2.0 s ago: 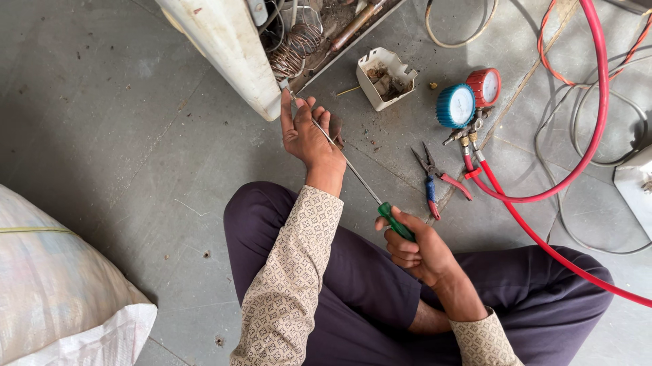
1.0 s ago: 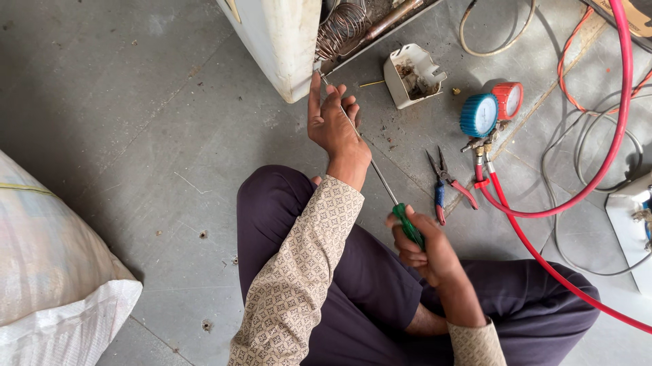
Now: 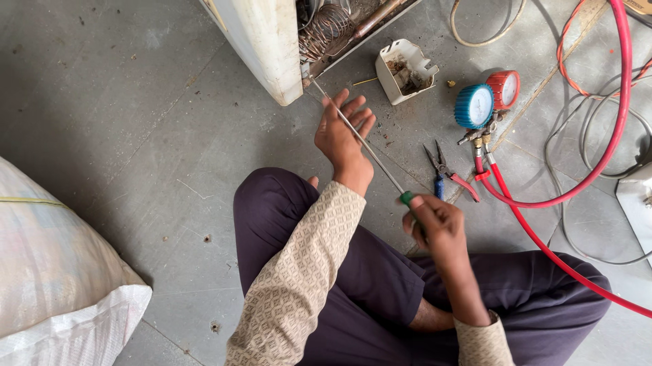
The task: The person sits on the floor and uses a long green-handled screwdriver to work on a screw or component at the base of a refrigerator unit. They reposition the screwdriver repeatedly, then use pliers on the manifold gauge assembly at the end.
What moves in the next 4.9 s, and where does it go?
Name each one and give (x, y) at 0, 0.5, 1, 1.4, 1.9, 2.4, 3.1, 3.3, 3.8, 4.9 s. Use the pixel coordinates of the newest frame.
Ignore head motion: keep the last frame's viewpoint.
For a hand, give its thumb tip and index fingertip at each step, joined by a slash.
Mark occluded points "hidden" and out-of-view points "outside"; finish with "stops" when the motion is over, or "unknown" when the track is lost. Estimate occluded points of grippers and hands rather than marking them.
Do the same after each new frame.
long green-handled screwdriver: (375, 158) (375, 157) (369, 163) (370, 160) (371, 160) (377, 159) (373, 160) (377, 159) (376, 159) (392, 164)
left hand: (331, 100)/(347, 93) (341, 103)/(346, 104) (336, 103)/(342, 104) (336, 103)/(342, 102) (336, 99)/(337, 101) (336, 98)/(337, 98) (334, 92)/(330, 94) (334, 93)/(329, 93) (333, 93)/(327, 92) (332, 86)/(345, 93)
right hand: (415, 200)/(400, 201) (422, 195)/(404, 204) (412, 202)/(396, 223) (410, 195)/(394, 219) (402, 207)/(401, 201) (411, 208)/(416, 199) (428, 204)/(412, 211) (435, 201)/(413, 212) (431, 207)/(408, 213) (423, 218)/(433, 210)

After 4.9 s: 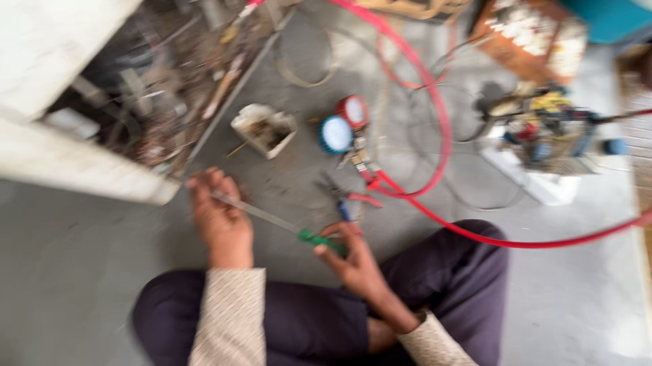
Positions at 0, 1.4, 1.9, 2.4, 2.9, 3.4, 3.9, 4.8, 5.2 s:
left hand: (185, 176)/(202, 175) (204, 180)/(210, 182) (196, 183)/(207, 176) (196, 185)/(211, 176) (200, 184)/(209, 183) (206, 183)/(211, 184) (196, 190)/(208, 179) (204, 182)/(213, 182) (197, 185)/(208, 180)
right hand: (319, 252)/(325, 241) (321, 246)/(323, 238) (318, 255)/(320, 237) (326, 234)/(318, 256) (325, 235)/(317, 253) (315, 245)/(311, 243) (324, 236)/(305, 261) (312, 251)/(315, 241) (306, 258)/(309, 240)

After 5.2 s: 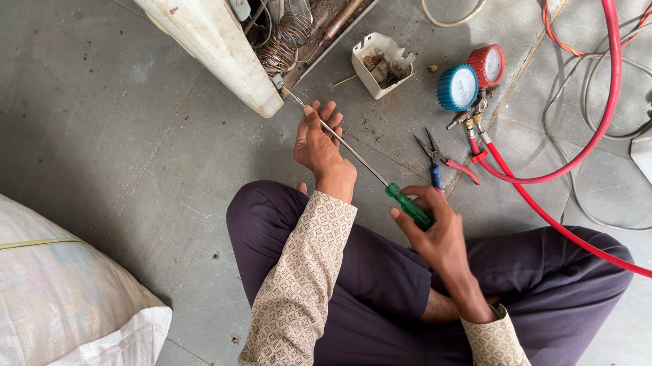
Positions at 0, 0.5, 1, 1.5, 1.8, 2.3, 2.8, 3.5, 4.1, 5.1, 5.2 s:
left hand: (309, 105)/(317, 103) (313, 103)/(315, 107) (305, 105)/(321, 100) (303, 105)/(311, 99) (309, 103)/(313, 97) (307, 104)/(312, 95) (307, 105)/(310, 95) (308, 104)/(310, 94) (311, 105)/(308, 95) (315, 107)/(300, 100) (315, 106)/(301, 100)
right hand: (399, 209)/(404, 193) (402, 208)/(408, 195) (403, 207)/(406, 195) (401, 210)/(406, 199) (400, 200)/(381, 213) (395, 203)/(403, 191) (390, 204)/(394, 195) (388, 202)/(395, 188) stops

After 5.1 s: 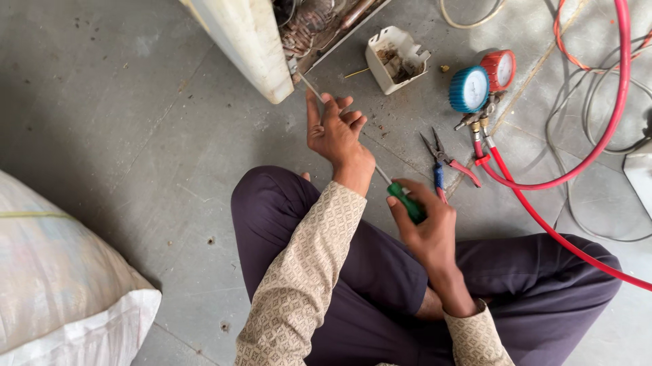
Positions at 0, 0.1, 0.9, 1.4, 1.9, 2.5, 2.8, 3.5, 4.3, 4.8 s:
left hand: (326, 95)/(310, 88) (326, 95)/(311, 88) (325, 98)/(310, 89) (329, 96)/(310, 86) (330, 95)/(310, 86) (328, 98)/(359, 107) (328, 96)/(355, 109) (322, 103)/(347, 120) stops
right hand: (395, 197)/(398, 180) (398, 194)/(397, 181) (388, 196)/(375, 193) (396, 192)/(399, 178) (399, 194)/(395, 177) (397, 195)/(390, 184) (403, 189)/(395, 179) (393, 193)/(391, 179) (394, 188)/(383, 191) (400, 193)/(403, 179)

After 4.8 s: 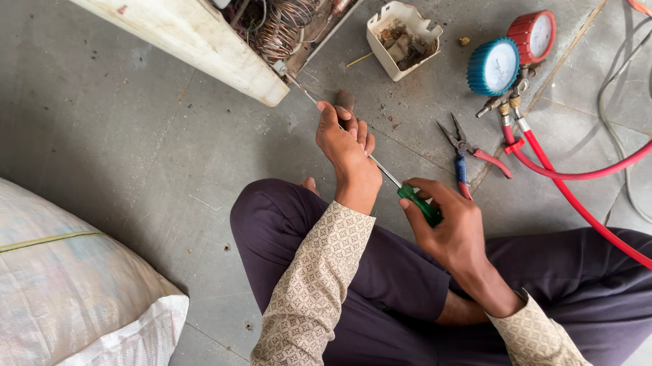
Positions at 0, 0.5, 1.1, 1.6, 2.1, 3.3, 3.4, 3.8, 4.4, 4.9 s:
right hand: (407, 201)/(410, 184) (405, 204)/(412, 193) (404, 199)/(402, 206) (408, 189)/(401, 219) (403, 198)/(407, 183) (404, 204)/(404, 182) (399, 205)/(400, 183) (408, 194)/(394, 196) (402, 200)/(409, 184) (406, 189)/(391, 208)

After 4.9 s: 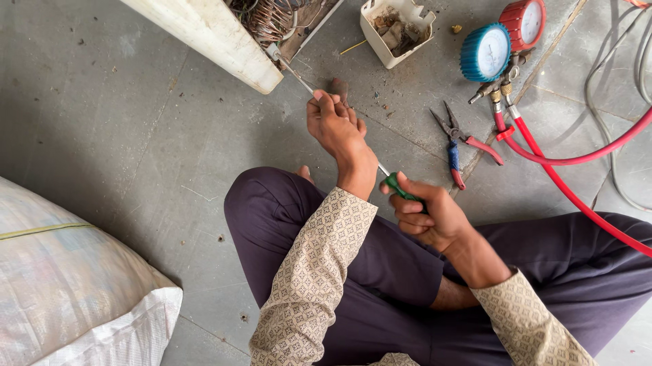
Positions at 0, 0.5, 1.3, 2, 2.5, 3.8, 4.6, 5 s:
long green-handled screwdriver: (356, 138) (361, 133) (360, 135) (348, 140) (359, 136) (353, 139) (354, 147) (406, 151)
left hand: (314, 89)/(333, 101) (315, 87)/(334, 97) (313, 88)/(332, 96) (308, 92)/(327, 103) (309, 90)/(329, 99) (309, 92)/(330, 102) (309, 98)/(321, 96) (343, 88)/(363, 90)
right hand: (401, 173)/(385, 193) (400, 185)/(403, 165) (399, 182)/(399, 165) (393, 183)/(377, 188) (397, 188)/(400, 169) (396, 178)/(382, 183) (394, 174)/(374, 197) (434, 200)/(426, 198)

